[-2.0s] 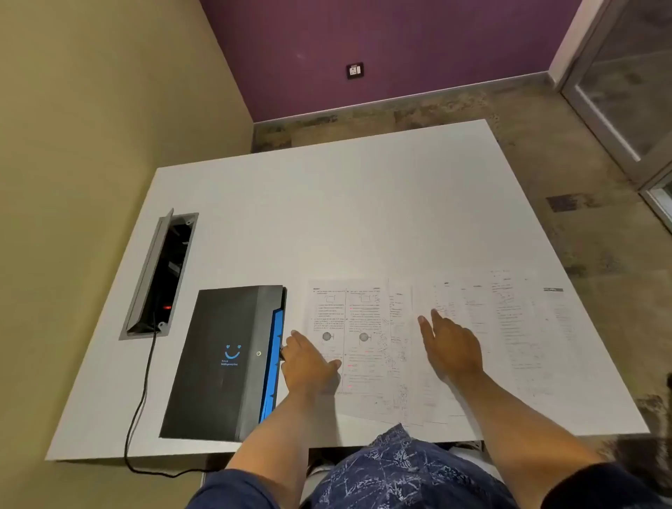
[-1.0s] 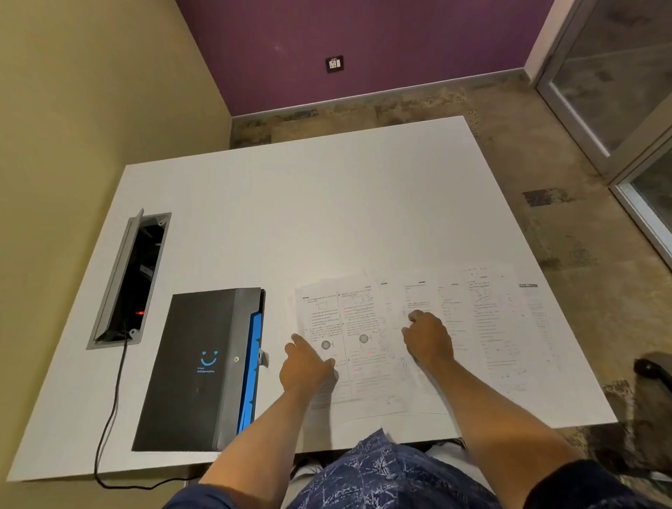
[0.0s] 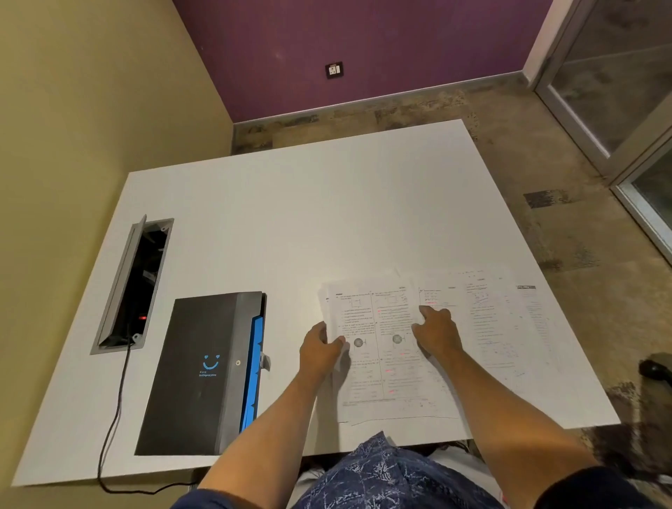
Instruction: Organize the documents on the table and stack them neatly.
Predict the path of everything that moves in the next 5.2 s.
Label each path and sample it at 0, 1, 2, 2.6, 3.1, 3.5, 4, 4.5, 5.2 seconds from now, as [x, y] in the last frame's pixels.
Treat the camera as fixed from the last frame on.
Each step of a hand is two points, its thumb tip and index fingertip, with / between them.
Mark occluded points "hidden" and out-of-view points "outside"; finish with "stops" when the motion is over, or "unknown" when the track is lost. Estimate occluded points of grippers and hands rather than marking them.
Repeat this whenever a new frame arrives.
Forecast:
stack of printed papers: [410, 344] [414, 345] [403, 346] [398, 347] [403, 343] [402, 341] [387, 305] [383, 291] [387, 307]
left hand: [342, 339]/[335, 333] [363, 364]/[333, 344] [360, 346]/[344, 349] [359, 347]/[345, 349] [365, 335]/[343, 329] [366, 336]/[352, 333] [356, 312]/[343, 297] [363, 299]/[358, 271] [363, 319]/[355, 297]
right hand: [415, 325]/[421, 310] [452, 337]/[459, 334] [458, 332]/[465, 318] [459, 334]/[467, 321] [452, 309]/[454, 310] [412, 319]/[410, 320] [411, 313]/[407, 293] [404, 306]/[406, 272] [407, 317]/[418, 291]

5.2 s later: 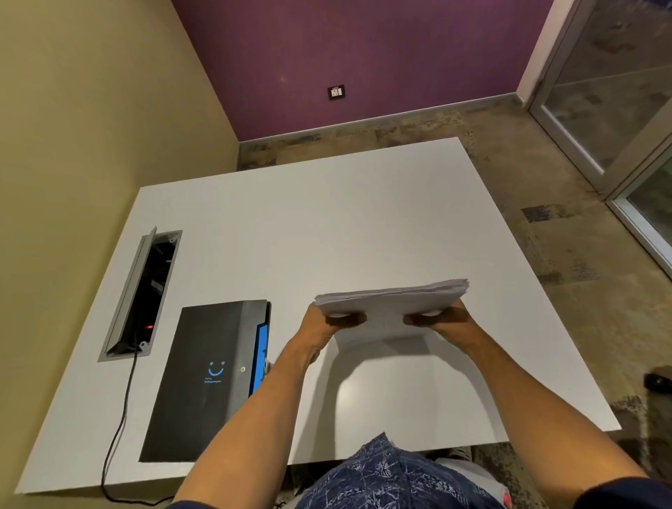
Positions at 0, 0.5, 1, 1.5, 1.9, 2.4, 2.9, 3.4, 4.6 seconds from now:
stack of printed papers: [388, 312] [384, 292] [367, 282] [392, 284] [389, 316] [390, 326] [375, 287] [366, 301] [376, 339]
left hand: [365, 323]/[358, 302] [361, 279]/[352, 271] [336, 267]/[340, 264] [323, 284]/[324, 290] [340, 335]/[336, 310] [340, 338]/[336, 317] [331, 294]/[340, 294] [346, 311]/[340, 295] [336, 350]/[330, 348]
right hand: [408, 321]/[418, 296] [414, 324]/[415, 307] [422, 286]/[414, 275] [442, 290]/[440, 271] [438, 315]/[440, 293] [435, 322]/[437, 303] [413, 303]/[417, 287] [425, 305]/[408, 307] [414, 333]/[405, 327]

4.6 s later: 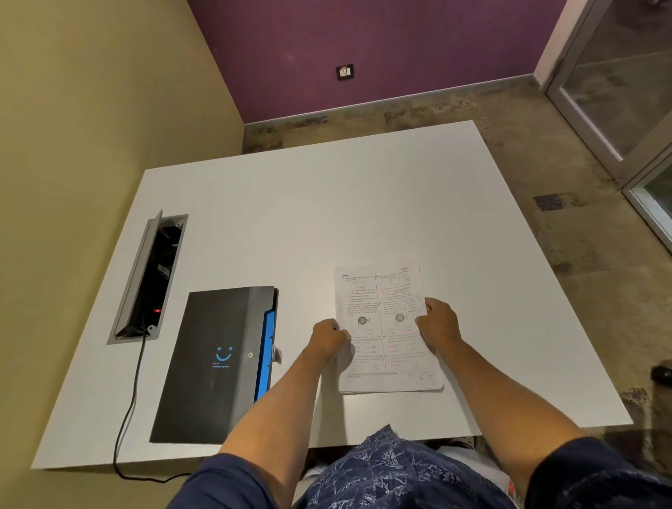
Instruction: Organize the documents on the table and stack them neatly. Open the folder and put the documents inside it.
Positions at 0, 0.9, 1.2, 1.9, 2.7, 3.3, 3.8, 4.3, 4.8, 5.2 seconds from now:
black expanding folder with blue dividers: [217, 363] [217, 363] [217, 363] [211, 360] [204, 354] [237, 326] [266, 310] [284, 313] [298, 324] [299, 323]
left hand: [344, 338]/[338, 336] [342, 330]/[340, 328] [305, 311]/[309, 308] [263, 362]/[233, 338] [248, 336]/[218, 315] [217, 299]/[215, 305] [200, 294]/[221, 276] [240, 290]/[250, 272] [279, 298]/[285, 277] [284, 299]/[290, 275]
right hand: [423, 323]/[414, 317] [408, 311]/[407, 305] [343, 314]/[340, 318] [267, 352]/[282, 347] [262, 327]/[266, 327] [276, 290]/[276, 293] [321, 281]/[321, 280] [329, 293]/[336, 288] [373, 303]/[398, 300] [377, 335]/[433, 309]

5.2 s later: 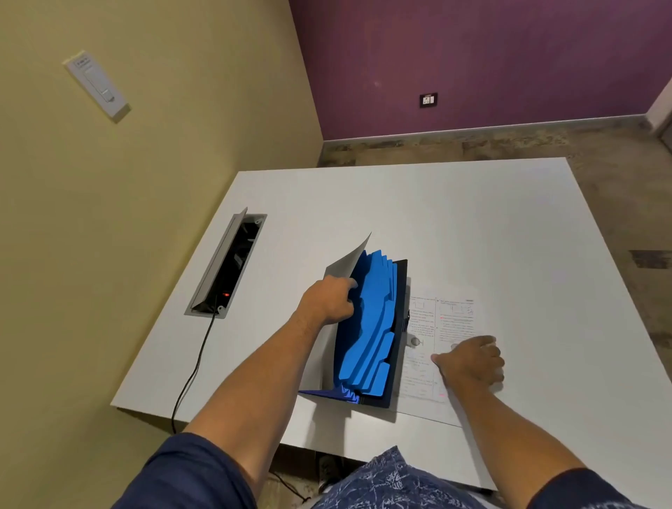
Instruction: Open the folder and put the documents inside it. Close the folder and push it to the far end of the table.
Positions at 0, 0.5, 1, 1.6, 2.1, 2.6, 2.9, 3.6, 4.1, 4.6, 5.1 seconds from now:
stack of printed papers: [436, 355] [442, 358] [453, 331] [429, 283] [391, 296] [373, 306] [373, 309] [374, 311] [356, 316] [357, 317] [370, 322]
black expanding folder with blue dividers: [359, 327] [359, 328] [358, 328] [352, 337] [345, 334] [340, 335] [339, 336] [340, 336] [350, 330] [350, 330] [360, 332]
left hand: [345, 303]/[354, 283] [347, 303]/[356, 283] [346, 300]/[360, 280] [353, 301]/[358, 270] [343, 297]/[351, 262] [345, 289]/[347, 257] [342, 290]/[345, 258] [349, 298]/[350, 265] [343, 298]/[349, 268] [342, 295]/[350, 269] [357, 304]/[367, 267]
right hand: [429, 360]/[494, 346] [452, 350]/[469, 352] [473, 332]/[483, 315] [454, 283]/[463, 269] [416, 288]/[420, 269] [390, 296]/[391, 280] [392, 303]/[387, 284] [399, 295]/[396, 285] [375, 310]/[380, 290] [370, 315]/[376, 295] [411, 322]/[412, 331]

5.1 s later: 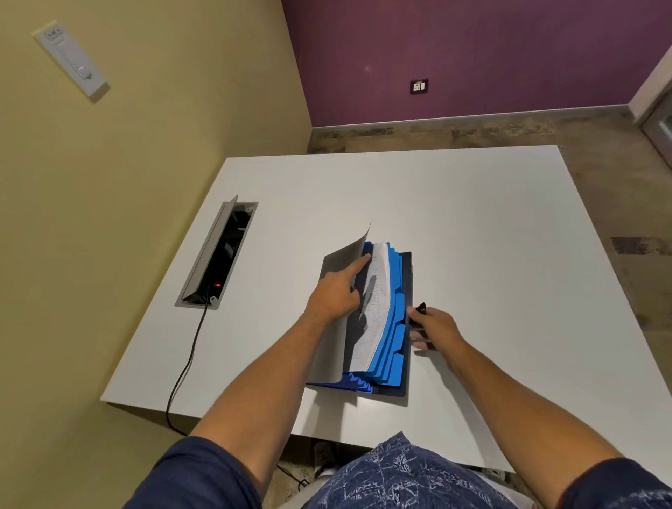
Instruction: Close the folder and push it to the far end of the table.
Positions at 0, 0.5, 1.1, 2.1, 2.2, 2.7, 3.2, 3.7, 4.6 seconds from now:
black expanding folder with blue dividers: [361, 320] [365, 321] [411, 332] [416, 331] [417, 332] [417, 332] [416, 333] [416, 331] [324, 236]
left hand: [356, 292]/[366, 255] [390, 308]/[382, 288] [375, 379]/[377, 333] [369, 376]/[380, 329] [368, 375]/[381, 329] [367, 376]/[381, 329] [373, 362]/[366, 339] [370, 354]/[360, 353] [291, 259]/[288, 262]
right hand: [410, 309]/[410, 319] [417, 309]/[411, 315] [474, 330]/[469, 334] [470, 379]/[457, 347] [466, 366]/[456, 337] [450, 341]/[451, 348] [464, 365]/[460, 333] [451, 348]/[457, 343] [356, 262]/[366, 233]

